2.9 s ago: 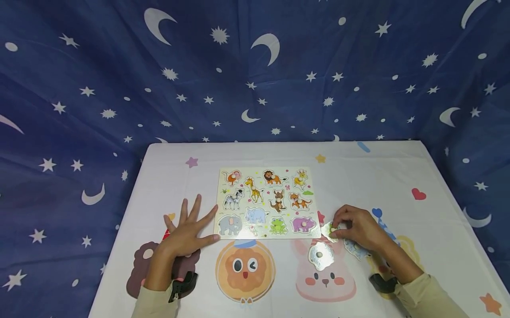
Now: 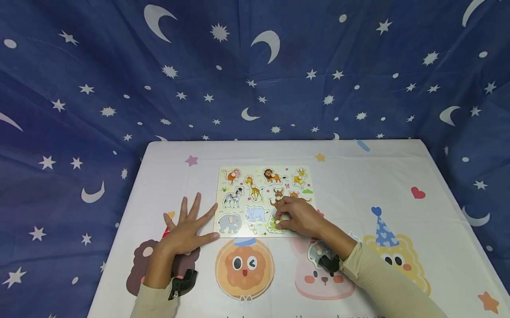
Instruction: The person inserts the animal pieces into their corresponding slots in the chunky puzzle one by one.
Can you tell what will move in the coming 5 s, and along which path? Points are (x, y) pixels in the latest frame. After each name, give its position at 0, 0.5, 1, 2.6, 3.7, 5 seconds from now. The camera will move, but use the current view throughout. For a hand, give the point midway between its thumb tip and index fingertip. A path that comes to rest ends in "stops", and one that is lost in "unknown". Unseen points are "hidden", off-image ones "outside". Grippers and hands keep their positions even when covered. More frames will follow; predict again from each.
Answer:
right hand: (275, 225) (276, 226) (275, 226) (276, 225) (319, 233) (353, 246)

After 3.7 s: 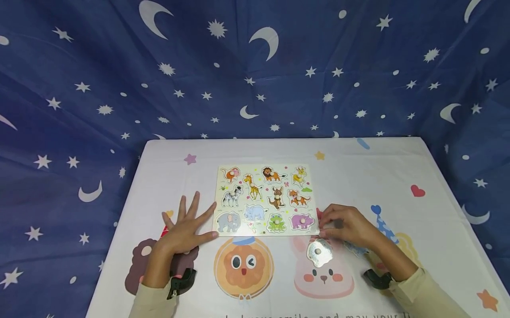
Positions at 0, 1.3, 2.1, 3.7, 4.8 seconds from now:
light blue rhino puzzle piece: (355, 247) (352, 241) (316, 222) (255, 210) (253, 212)
right hand: (319, 232) (352, 244) (317, 225) (255, 213) (253, 215)

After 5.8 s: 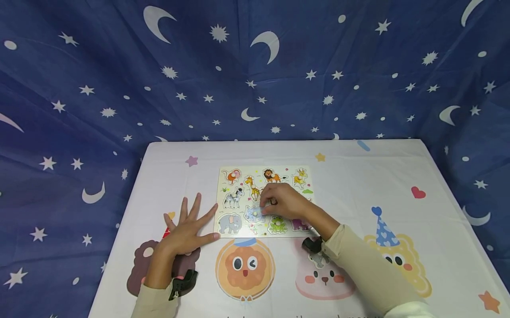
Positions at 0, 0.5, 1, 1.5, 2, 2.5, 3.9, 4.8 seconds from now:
gray elephant puzzle piece: (319, 258) (319, 258) (319, 258) (321, 255) (321, 254) (318, 255) (236, 227) (229, 225)
right hand: (261, 211) (293, 220) (314, 239) (319, 249) (317, 254) (315, 255) (236, 226) (225, 222)

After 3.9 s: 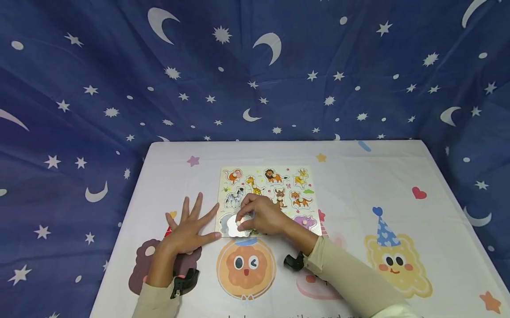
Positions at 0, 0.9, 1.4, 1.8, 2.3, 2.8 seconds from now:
right hand: (237, 225) (226, 221) (227, 223) (227, 224) (227, 224) (233, 218)

